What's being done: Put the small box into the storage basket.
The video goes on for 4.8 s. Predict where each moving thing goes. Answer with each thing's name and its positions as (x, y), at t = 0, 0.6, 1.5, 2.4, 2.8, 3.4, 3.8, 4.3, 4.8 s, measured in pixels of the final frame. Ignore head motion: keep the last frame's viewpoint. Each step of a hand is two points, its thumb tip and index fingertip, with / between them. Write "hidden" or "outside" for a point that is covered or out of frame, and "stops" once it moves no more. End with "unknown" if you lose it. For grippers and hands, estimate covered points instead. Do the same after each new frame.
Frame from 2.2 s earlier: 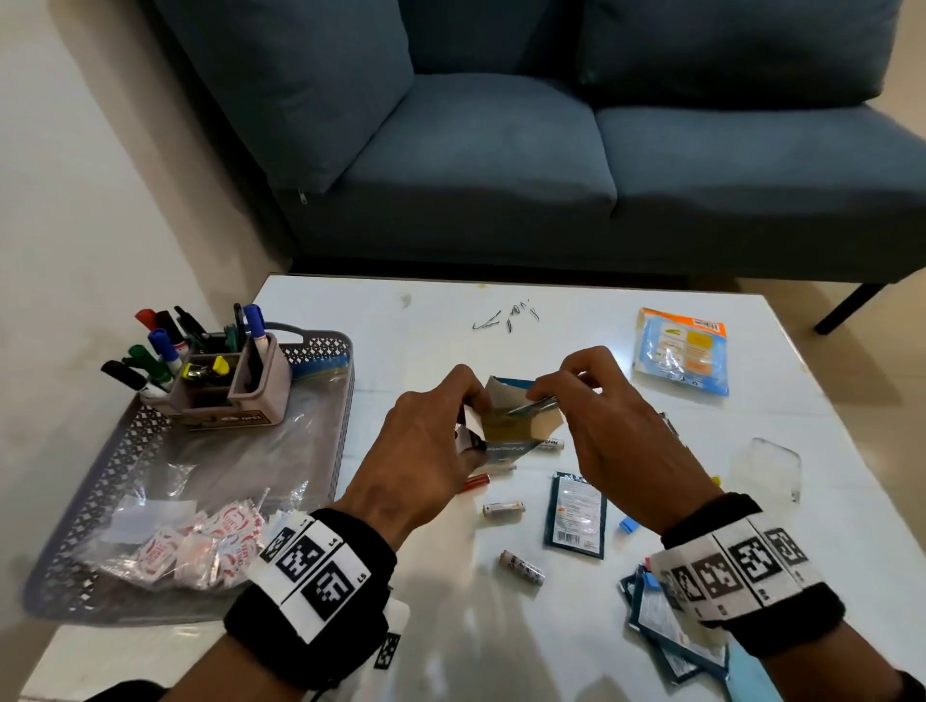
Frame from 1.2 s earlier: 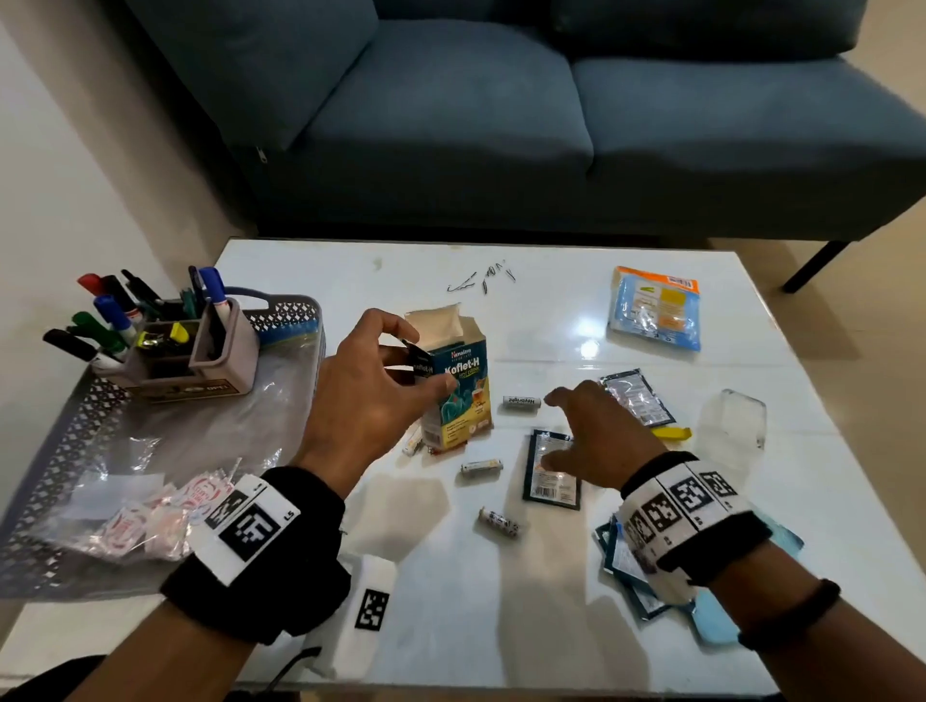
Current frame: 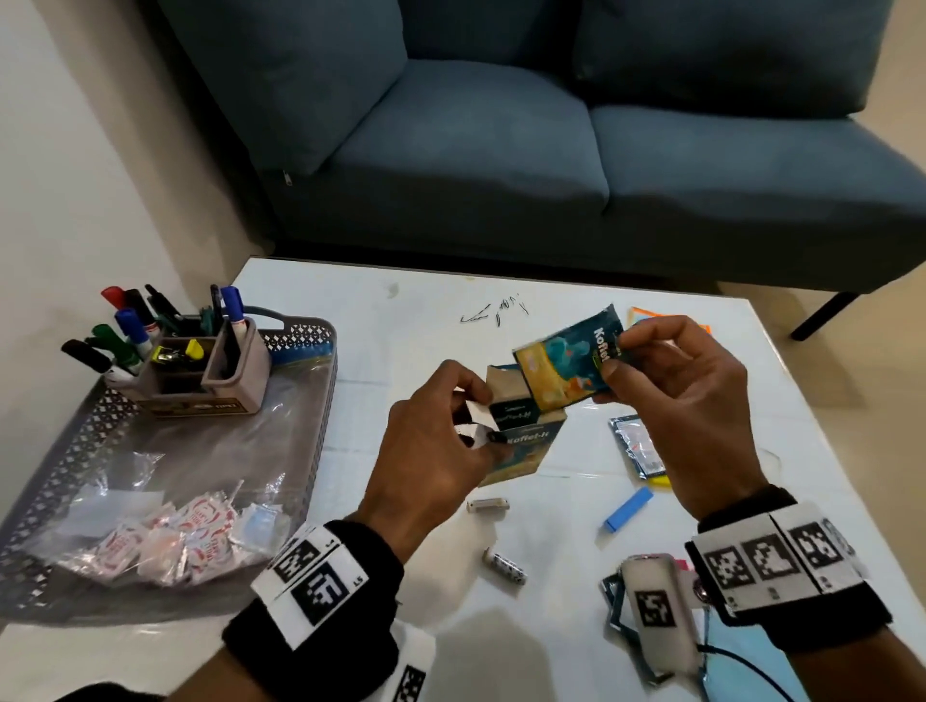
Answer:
small Koflet-H box: (518, 431) (541, 445) (548, 456) (577, 494) (566, 481) (545, 455) (549, 418) (594, 490) (581, 499)
teal Koflet-H sachet: (570, 359) (580, 397) hidden hidden hidden hidden hidden hidden hidden
teal Koflet-H sachet: (638, 444) (638, 444) (638, 444) (621, 406) (598, 409) (587, 467) (611, 440) (728, 426) (694, 499)
left hand: (509, 451)/(488, 404) (532, 461)/(515, 417) (547, 478)/(518, 426) (598, 456)/(537, 434) (536, 398)/(534, 413) (548, 490)/(533, 480) (552, 434)/(507, 398) (558, 502)/(562, 448) (552, 514)/(548, 459)
right hand: (609, 364)/(624, 347) (602, 389)/(615, 362) (636, 394)/(643, 391) (639, 411)/(627, 404) (611, 387)/(590, 379) (566, 464)/(576, 432) (595, 412)/(597, 377) (679, 355)/(659, 369) (632, 450)/(620, 436)

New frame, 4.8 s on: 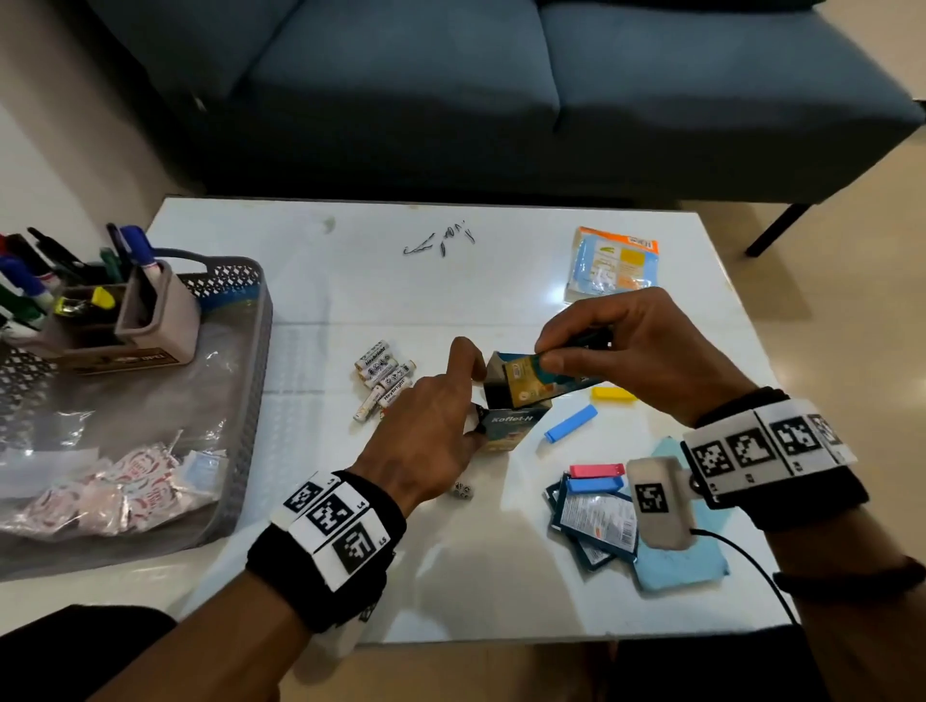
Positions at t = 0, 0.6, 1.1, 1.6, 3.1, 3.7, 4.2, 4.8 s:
small Koflet-H box: (511, 412) (505, 411) (499, 406) (504, 408) (499, 385) (511, 395) (502, 418) (498, 428)
teal Koflet-H sachet: (544, 375) (532, 393) hidden hidden hidden hidden hidden hidden
teal Koflet-H sachet: (598, 520) (598, 520) (598, 520) (584, 513) (538, 292) (589, 253) (522, 312) (506, 355)
left hand: (490, 431)/(481, 378) (478, 430)/(482, 379) (487, 429)/(469, 376) (511, 423)/(468, 375) (502, 396)/(462, 352) (513, 390)/(461, 365) (517, 407)/(478, 374) (513, 408)/(481, 372)
right hand: (554, 359)/(545, 348) (531, 392)/(523, 377) (543, 378)/(548, 355) (593, 537)/(627, 486) (591, 306)/(608, 274) (575, 296)/(569, 268) (536, 333)/(520, 311) (511, 378)/(511, 345)

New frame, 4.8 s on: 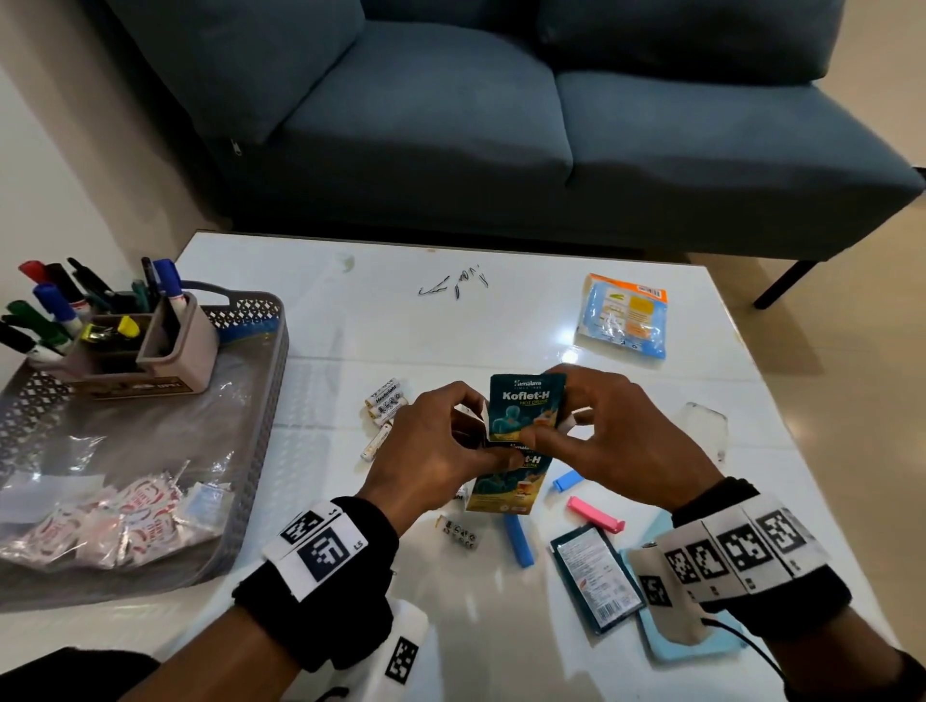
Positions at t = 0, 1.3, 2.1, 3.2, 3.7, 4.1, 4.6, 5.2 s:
small Koflet-H box: (509, 478) (494, 421) (496, 420) (514, 421) (517, 420) (509, 400) (507, 411) (483, 395)
teal Koflet-H sachet: (596, 578) (584, 560) (589, 482) (544, 361) (564, 360) (536, 382) (516, 392) hidden
left hand: (524, 457)/(493, 418) (505, 398)/(463, 375) (508, 397)/(455, 368) (505, 438)/(500, 358) (506, 441)/(499, 360) (500, 424)/(498, 346) (517, 427)/(498, 337) (482, 383)/(465, 345)
right hand: (524, 426)/(524, 393) (578, 566)/(610, 515) (615, 478)/(599, 459) (568, 360)/(564, 344) (577, 360)/(581, 342) (563, 380)/(557, 363) (535, 392)/(522, 363) (494, 408)/(493, 352)

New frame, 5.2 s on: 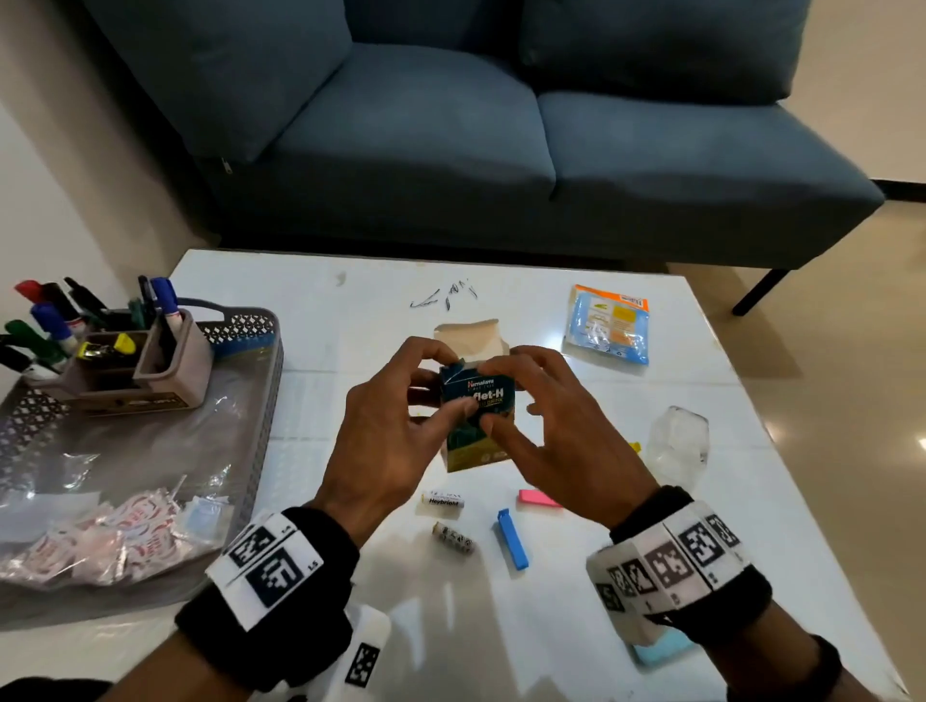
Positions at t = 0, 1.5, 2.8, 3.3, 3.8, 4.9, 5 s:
small Koflet-H box: (476, 410) (495, 440) (479, 431) (485, 425) (493, 432) (174, 476) (111, 468)
left hand: (475, 398)/(457, 361) (483, 397)/(476, 379) (465, 384)/(459, 359) (461, 375)/(450, 352) (485, 396)/(453, 357) (73, 570)/(126, 421) (8, 568)/(64, 415)
right hand: (486, 421)/(485, 368) (514, 372)/(508, 384) (489, 411)/(488, 368) (506, 382)/(494, 361) (515, 374)/(498, 369) (89, 596)/(149, 451) (22, 564)/(81, 458)

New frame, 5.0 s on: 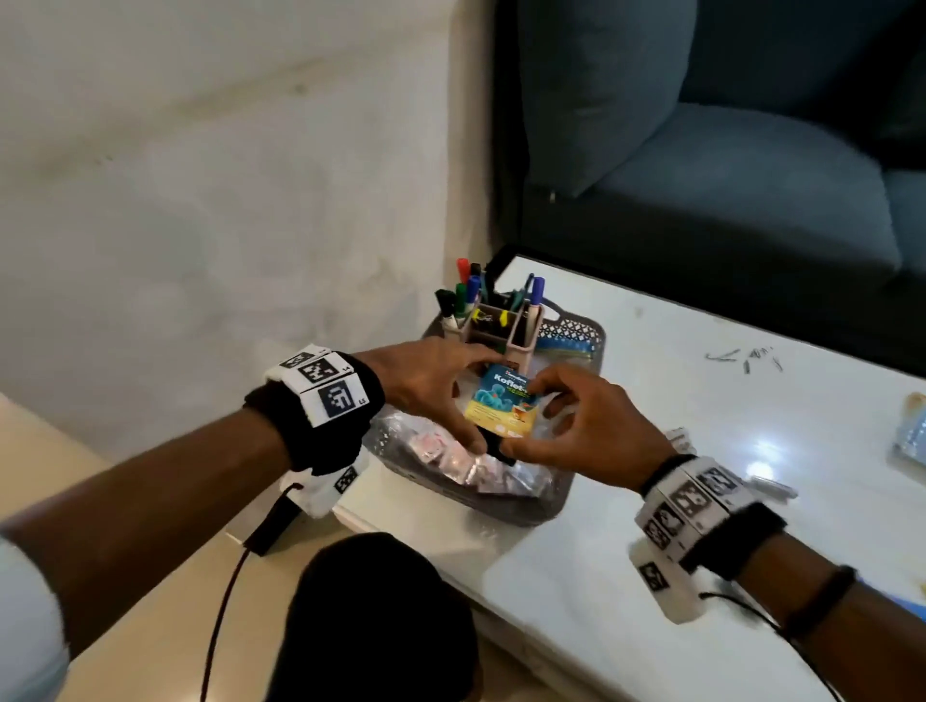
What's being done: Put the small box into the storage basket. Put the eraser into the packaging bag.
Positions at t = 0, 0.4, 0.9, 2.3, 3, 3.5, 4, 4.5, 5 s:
small Koflet-H box: (503, 404) (436, 389) (439, 391) (447, 396) stops
blue and orange packaging bag: (913, 431) (913, 431) (913, 431) (913, 431) outside (752, 485) (733, 462) (728, 478) (691, 444)
left hand: (484, 445)/(506, 358) (425, 429)/(426, 401) (419, 439)/(427, 402) (883, 521)/(863, 494) (884, 424)/(850, 442) (764, 483)/(757, 478) (765, 452)/(773, 446) (784, 486)/(806, 480) (680, 405)/(665, 381)
right hand: (505, 447)/(525, 391) (450, 411)/(458, 400) (454, 416)/(457, 421) outside outside (901, 578)/(907, 558) (830, 497)/(838, 505) (828, 502)/(820, 508) (867, 494)/(858, 493)

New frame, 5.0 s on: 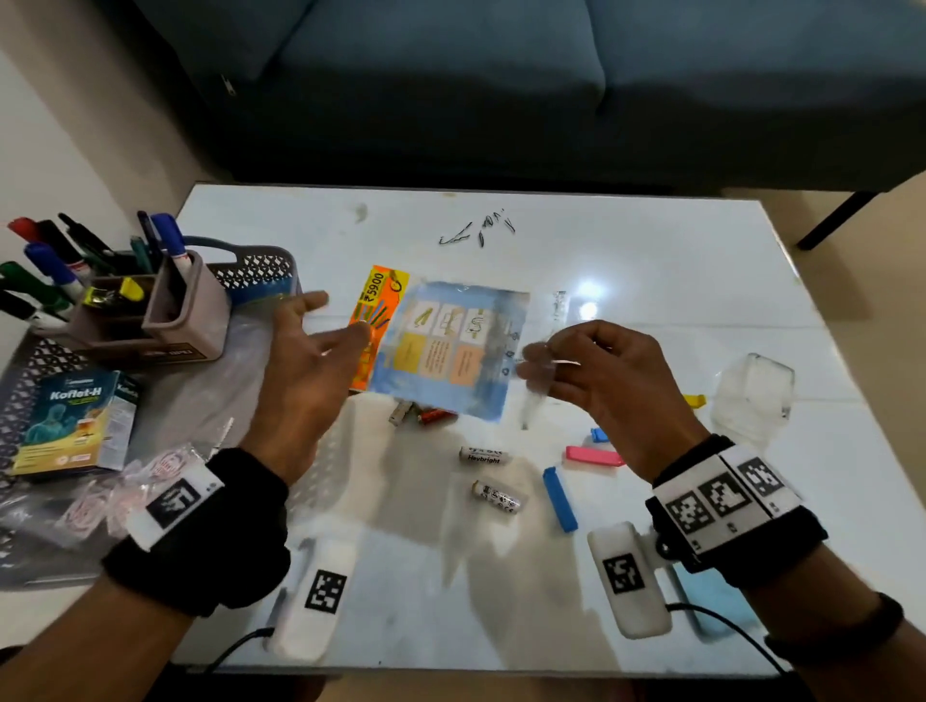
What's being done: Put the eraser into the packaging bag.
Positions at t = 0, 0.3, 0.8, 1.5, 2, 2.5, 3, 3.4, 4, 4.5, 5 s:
blue and orange packaging bag: (441, 344) (434, 336) (449, 355) (439, 352) (427, 360) (444, 365) (435, 363) (438, 365) (440, 359) (458, 359) (459, 369)
blue stick eraser: (599, 434) (602, 432) (607, 428) (615, 422) (481, 406) (453, 405) (428, 405) (432, 408) (449, 412) (439, 408) (429, 403)
blue stick eraser: (560, 498) (560, 498) (560, 498) (560, 498) (560, 498) (560, 498) (560, 498) (563, 510) (479, 398) (464, 411) (456, 404)
left hand: (363, 322)/(342, 297) (481, 392)/(447, 330) (437, 371)/(429, 348) (466, 407)/(431, 384) (486, 444)/(436, 402) (499, 455)/(452, 418) (450, 402)/(425, 396) (447, 410)/(433, 393) (463, 424)/(452, 397) (453, 425)/(457, 406) (452, 411)/(443, 386)
right hand: (558, 348)/(550, 350) (517, 366)/(512, 372) (520, 389)/(537, 397) (644, 419)/(630, 409) (506, 406)/(506, 398) (469, 431)/(461, 418) (561, 399)/(568, 396) (539, 475)/(549, 450) (489, 409)/(488, 382) (484, 411)/(480, 411) (686, 405)/(673, 382)

